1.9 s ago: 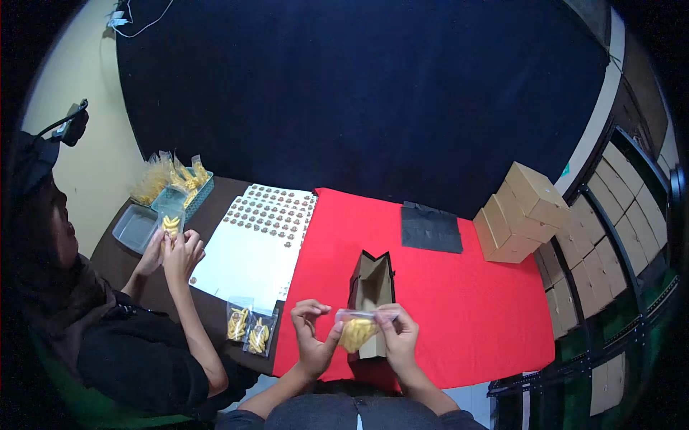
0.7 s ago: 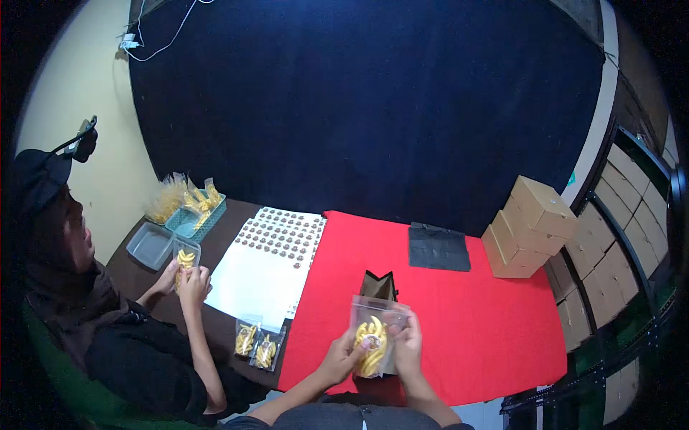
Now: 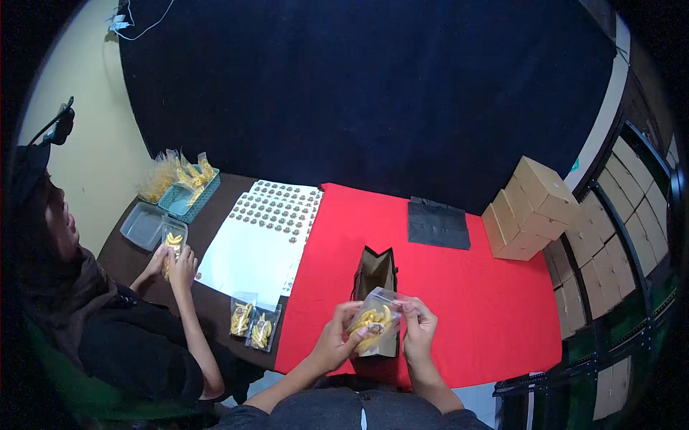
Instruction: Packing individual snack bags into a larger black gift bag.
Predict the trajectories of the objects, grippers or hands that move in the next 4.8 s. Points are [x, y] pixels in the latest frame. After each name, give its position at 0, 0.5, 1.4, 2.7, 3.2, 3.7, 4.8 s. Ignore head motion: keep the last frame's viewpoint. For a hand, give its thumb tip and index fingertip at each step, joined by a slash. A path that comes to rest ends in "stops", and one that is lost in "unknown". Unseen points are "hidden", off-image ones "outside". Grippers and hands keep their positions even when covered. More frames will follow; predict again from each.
clear zip bag of yellow snacks: [374, 326] [361, 321] [370, 321] [371, 330] [366, 316] [367, 328] [357, 294]
left hand: [367, 328]/[364, 313] [374, 357]/[364, 306] [367, 338]/[359, 308] [366, 324]/[359, 303] [372, 328]/[368, 305] [352, 300]/[369, 301] [361, 311]/[350, 285]
right hand: [407, 304]/[395, 304] [387, 341]/[366, 309] [379, 327]/[379, 309] [384, 319]/[380, 309] [380, 315]/[388, 286] [383, 296]/[378, 294] [376, 301]/[382, 279]

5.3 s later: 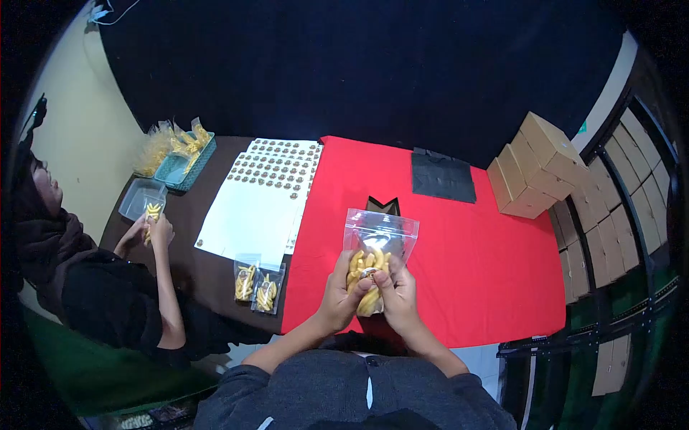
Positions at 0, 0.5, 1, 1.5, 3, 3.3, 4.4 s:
clear zip bag of yellow snacks: [372, 264] [390, 264] [376, 288] [366, 273] [363, 288] [370, 291] [380, 279]
left hand: [362, 277]/[360, 252] [359, 277]/[369, 252] [352, 257]/[357, 254] [374, 301]/[367, 257] [364, 278]/[366, 273] [366, 279]/[375, 273] [363, 273]/[365, 262]
right hand: [383, 271]/[371, 254] [415, 251]/[404, 240] [399, 261]/[381, 255] [368, 284]/[377, 250] [373, 270]/[380, 252] [387, 276]/[389, 271] [396, 272]/[388, 260]

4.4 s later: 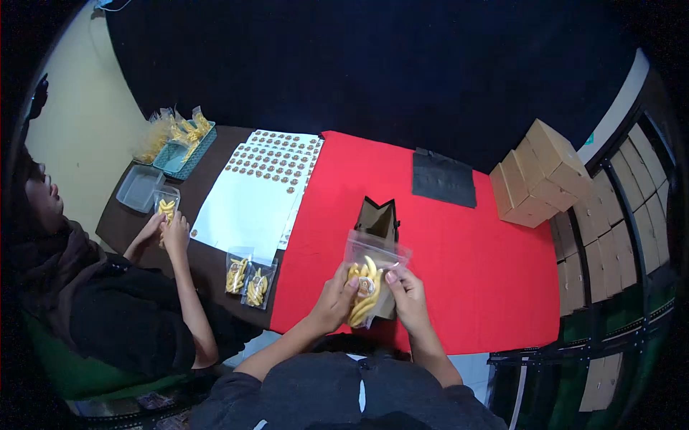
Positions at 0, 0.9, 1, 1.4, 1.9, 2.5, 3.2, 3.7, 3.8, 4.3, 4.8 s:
clear zip bag of yellow snacks: [368, 283] [371, 300] [368, 304] [365, 311] [366, 317] [365, 320] [364, 323] [364, 323] [364, 323] hidden hidden
clear zip bag of yellow snacks: [257, 286] [257, 286] [257, 286] [257, 286] [257, 286] [257, 286] [260, 286] [270, 289] [285, 293] [341, 306] [379, 312]
left hand: [351, 276]/[354, 264] [363, 319]/[354, 270] [363, 321]/[354, 269] [364, 319]/[359, 271] [361, 314]/[360, 274] [297, 275]/[296, 255] [257, 297]/[230, 290] [267, 315]/[255, 303] [287, 324]/[275, 310] [341, 310]/[328, 288] [372, 312]/[373, 295]
right hand: [385, 277]/[378, 264] [383, 294]/[379, 291] [383, 300]/[378, 296] [377, 306]/[377, 301] [378, 313]/[375, 309] [361, 310]/[366, 302] [278, 321]/[278, 314] [284, 292]/[269, 298] [289, 294]/[279, 294] [352, 317]/[346, 301] [395, 311]/[383, 297]

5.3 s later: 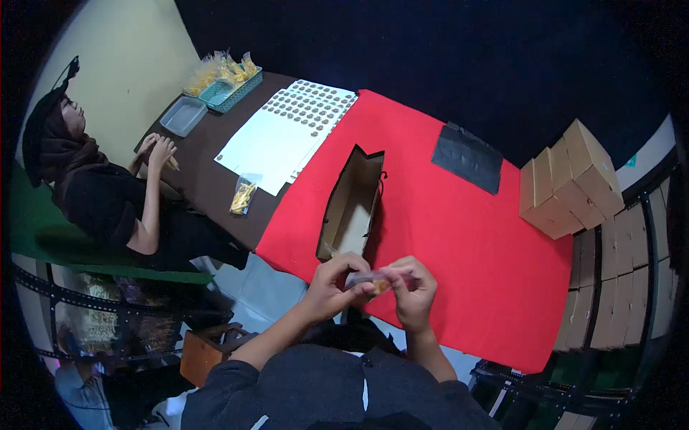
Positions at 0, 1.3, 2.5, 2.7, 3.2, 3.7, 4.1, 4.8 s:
clear zip bag of yellow snacks: [371, 284] [269, 225] [333, 205] [354, 214] [348, 238] [349, 231] [361, 213] [351, 236]
left hand: [370, 279]/[367, 269] [272, 225]/[282, 220] [330, 248]/[342, 196] [351, 248]/[360, 203] [338, 214]/[364, 225] [340, 198]/[360, 216] [348, 213]/[350, 187] [346, 226]/[363, 220]
right hand: [387, 273]/[387, 272] [275, 198]/[293, 182] [349, 178]/[369, 163] [365, 192]/[372, 185] [392, 230]/[385, 236] [374, 222]/[375, 201] [391, 212]/[388, 193] [372, 233]/[366, 227]

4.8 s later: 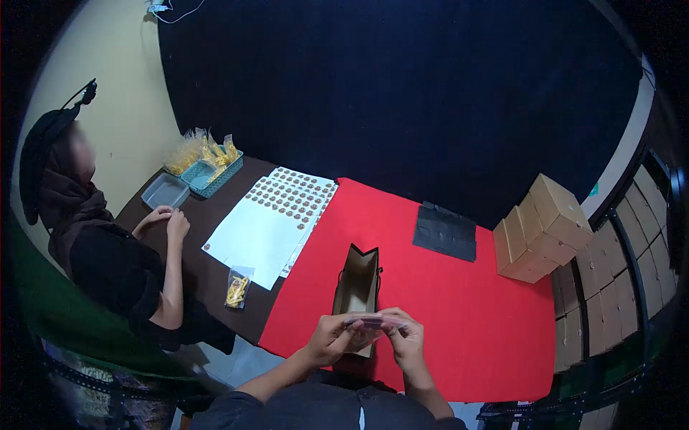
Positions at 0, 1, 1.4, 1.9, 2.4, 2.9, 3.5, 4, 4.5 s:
clear zip bag of yellow snacks: [365, 330] [374, 330] [388, 337] [368, 313] [367, 318] [377, 327] [366, 307] [367, 335] [361, 344]
left hand: [361, 323]/[373, 314] [373, 328]/[379, 314] [376, 326]/[386, 315] [365, 312]/[364, 295] [361, 314]/[362, 301] [372, 331]/[371, 307] [377, 339]/[373, 301] [359, 336]/[371, 328] [348, 330]/[364, 324]
right hand: [383, 324]/[375, 319] [392, 318]/[404, 289] [416, 300]/[408, 307] [370, 311]/[368, 297] [377, 312]/[369, 297] [399, 315]/[393, 316] [393, 336]/[379, 299] [380, 330]/[385, 320] [382, 334]/[383, 331]

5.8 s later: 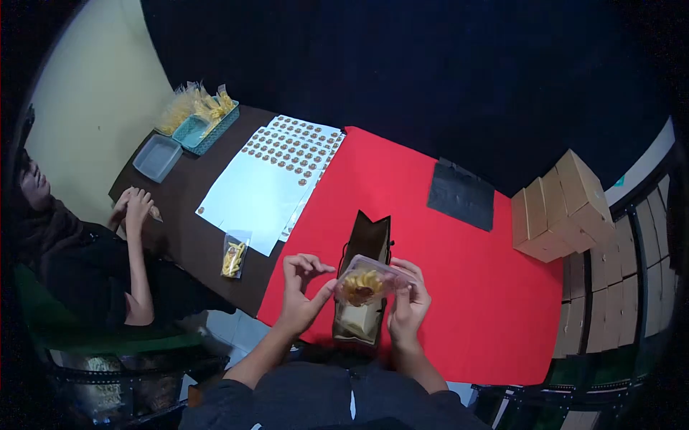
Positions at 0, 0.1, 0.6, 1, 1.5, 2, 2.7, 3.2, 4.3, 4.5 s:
clear zip bag of yellow snacks: [366, 283] [373, 278] [368, 293] [355, 334] [315, 301] [317, 315] [312, 287] [343, 295] [355, 279] [330, 286]
left hand: [337, 282]/[325, 266] [335, 287]/[324, 264] [361, 314]/[377, 300] [343, 331]/[363, 319] [316, 340]/[306, 281] [307, 303]/[318, 301] [310, 291]/[310, 266] [330, 294]/[338, 271] [319, 294]/[305, 267] [341, 324]/[330, 277]
right hand: [395, 279]/[389, 268] [408, 281]/[401, 268] [376, 307]/[409, 279] [369, 329]/[377, 324] [314, 309]/[321, 298] [328, 308]/[327, 303] [315, 295]/[319, 271] [364, 281]/[357, 276] [377, 285]/[381, 288] [332, 304]/[344, 277]

